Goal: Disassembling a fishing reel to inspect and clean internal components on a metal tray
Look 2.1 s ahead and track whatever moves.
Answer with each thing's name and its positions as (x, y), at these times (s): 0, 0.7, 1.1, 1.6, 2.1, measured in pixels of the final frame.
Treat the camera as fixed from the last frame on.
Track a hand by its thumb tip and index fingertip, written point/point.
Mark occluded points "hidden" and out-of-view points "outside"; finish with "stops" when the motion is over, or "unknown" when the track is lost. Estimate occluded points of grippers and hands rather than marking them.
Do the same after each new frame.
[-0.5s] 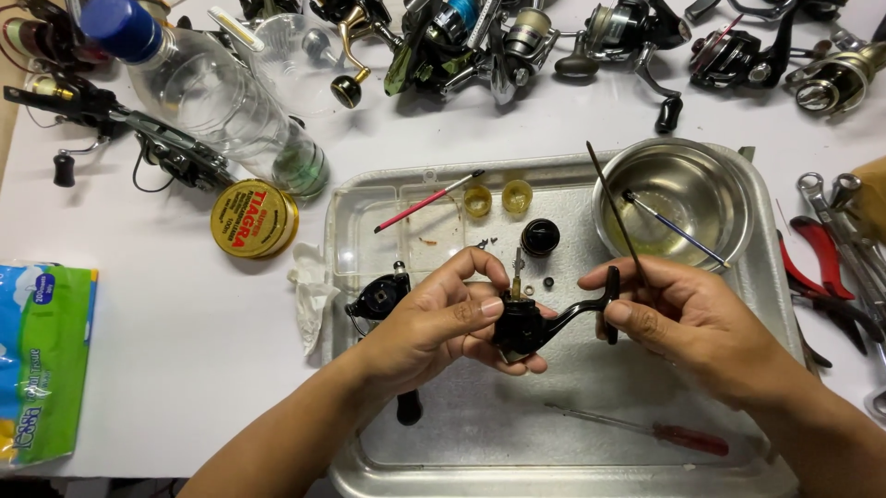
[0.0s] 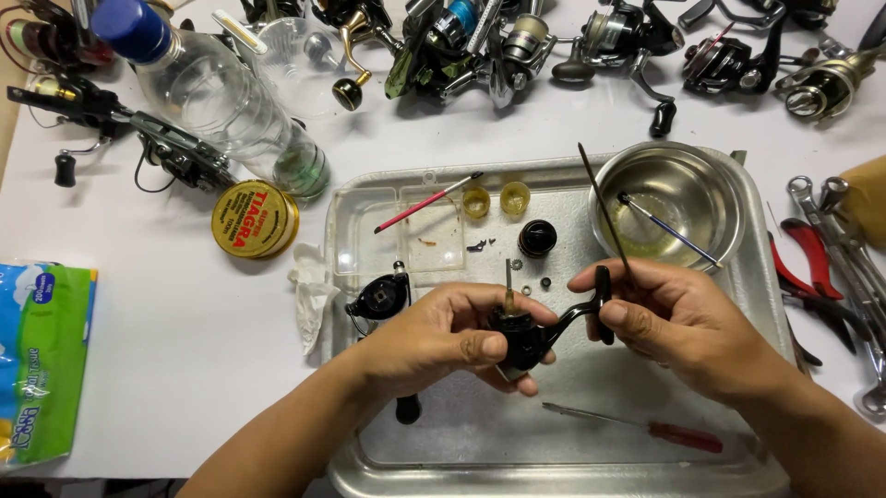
black fishing reel body: (523, 336) (426, 263) (413, 237) (408, 218) (412, 219)
long thin black screwdriver: (623, 257) (658, 262) (603, 266) (612, 297) (608, 299)
left hand: (502, 345)/(552, 320) (404, 307)/(436, 243) (367, 249)/(426, 212) (371, 237)/(412, 194) (390, 244)/(410, 193)
right hand: (606, 310)/(576, 286) (653, 294)/(596, 288) (629, 321)/(600, 288) (642, 323)/(614, 294) (634, 321)/(610, 295)

